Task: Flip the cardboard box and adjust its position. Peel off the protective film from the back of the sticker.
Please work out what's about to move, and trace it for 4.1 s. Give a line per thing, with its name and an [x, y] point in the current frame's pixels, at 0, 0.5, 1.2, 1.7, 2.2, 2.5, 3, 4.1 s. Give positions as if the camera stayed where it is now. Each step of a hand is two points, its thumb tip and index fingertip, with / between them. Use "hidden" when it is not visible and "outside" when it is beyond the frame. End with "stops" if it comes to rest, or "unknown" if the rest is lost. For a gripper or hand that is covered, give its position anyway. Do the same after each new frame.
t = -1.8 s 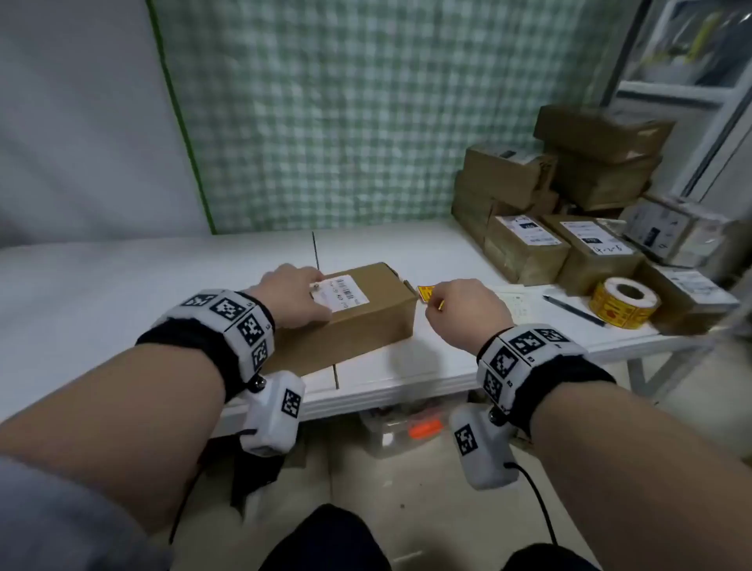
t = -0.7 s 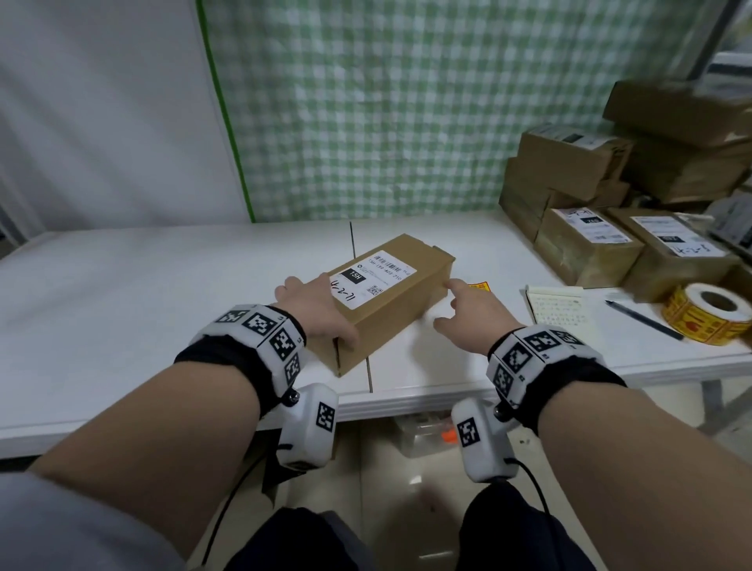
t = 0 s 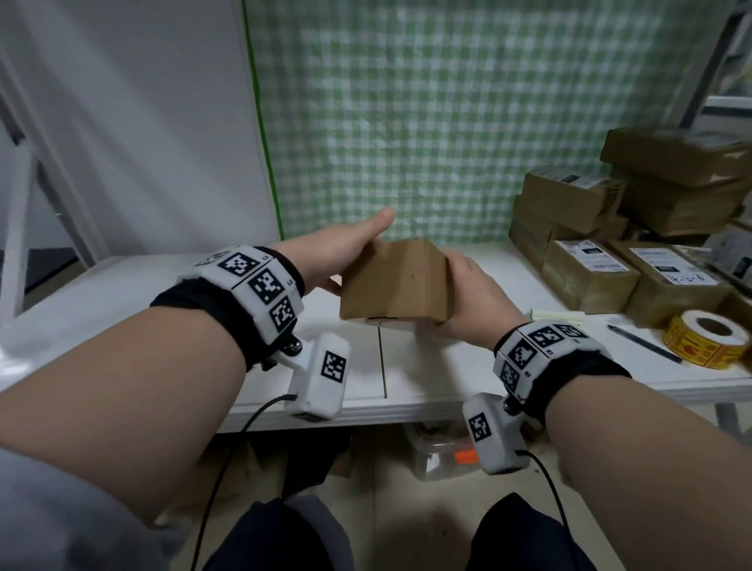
long brown cardboard box with white label: [395, 280] [421, 277] [390, 285] [408, 297] [410, 300] [402, 310] [393, 333] [393, 333]
yellow and red fragile sticker: hidden hidden [480, 313] [479, 313] [484, 309] [472, 293] [441, 303] [432, 290]
left hand: [394, 209]/[392, 256] [401, 313]/[399, 239] [379, 317]/[367, 274] [420, 320]/[395, 285] [419, 327]/[393, 281] [406, 324]/[384, 293] [424, 305]/[424, 292] [427, 301]/[424, 300]
right hand: [429, 326]/[433, 257] [413, 314]/[414, 237] [484, 325]/[483, 313] [482, 318]/[480, 315] [503, 309]/[490, 306] [488, 303]/[478, 292] [456, 308]/[462, 293] [432, 319]/[435, 322]

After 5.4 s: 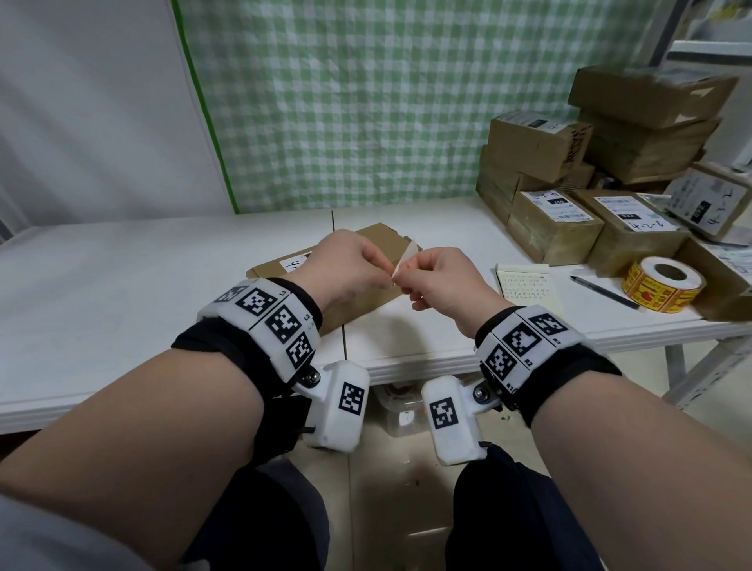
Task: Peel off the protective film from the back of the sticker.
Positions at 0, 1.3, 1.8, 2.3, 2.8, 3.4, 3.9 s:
yellow and red fragile sticker: [404, 258] [389, 274] [392, 280] [394, 296] [397, 267] [387, 289] [387, 272]
left hand: [393, 280]/[400, 275] [375, 274]/[384, 269] [397, 269]/[390, 278] [395, 284]/[395, 281] [390, 263]/[386, 262] [392, 267]/[388, 268] [378, 255]/[380, 259]
right hand: [395, 277]/[402, 286] [398, 277]/[400, 282] [402, 279]/[397, 280] [386, 266]/[399, 287] [407, 255]/[409, 272] [379, 266]/[397, 282] [398, 262]/[414, 271]

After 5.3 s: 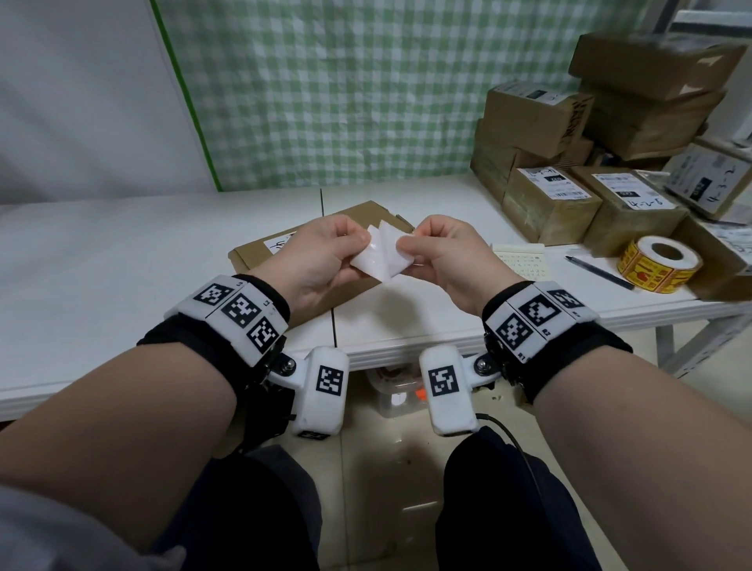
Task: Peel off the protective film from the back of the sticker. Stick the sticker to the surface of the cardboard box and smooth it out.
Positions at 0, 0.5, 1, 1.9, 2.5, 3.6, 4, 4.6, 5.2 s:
yellow and red fragile sticker: [374, 255] [374, 259] [361, 256] [367, 245] [368, 262] [345, 295] stops
left hand: [367, 236]/[367, 240] [386, 244]/[384, 246] [356, 239]/[356, 242] [371, 246]/[360, 242] [373, 286]/[368, 242] [339, 291]/[308, 244] [340, 284]/[310, 248] [332, 283]/[309, 264] [359, 278]/[315, 254]
right hand: [399, 247]/[417, 244] [382, 252]/[400, 253] [398, 247]/[410, 250] [403, 245]/[407, 262] [381, 269]/[383, 269] [355, 294]/[358, 294] [353, 290]/[356, 293] [378, 259]/[379, 250] [389, 263]/[373, 247]

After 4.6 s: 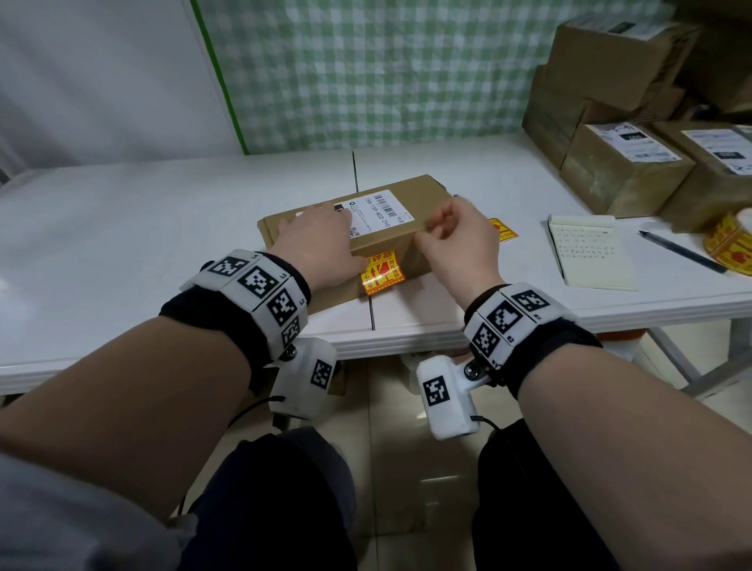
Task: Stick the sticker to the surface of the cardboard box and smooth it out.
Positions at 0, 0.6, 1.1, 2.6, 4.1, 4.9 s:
long brown cardboard box with white label: [367, 238] [375, 230] [371, 254] [357, 266] [368, 253] [370, 139]
yellow and red fragile sticker: [381, 272] [383, 277] [402, 256] hidden [388, 242] [365, 118]
left hand: [370, 258]/[344, 236] [401, 254]/[350, 225] [380, 274]/[359, 248] [358, 274]/[354, 271] [352, 249]/[360, 245] [338, 166]/[328, 106]
right hand: [423, 232]/[425, 222] [436, 237]/[416, 217] [425, 188]/[430, 174] [369, 191]/[385, 147] [384, 294]/[384, 182] [398, 148]/[418, 130]

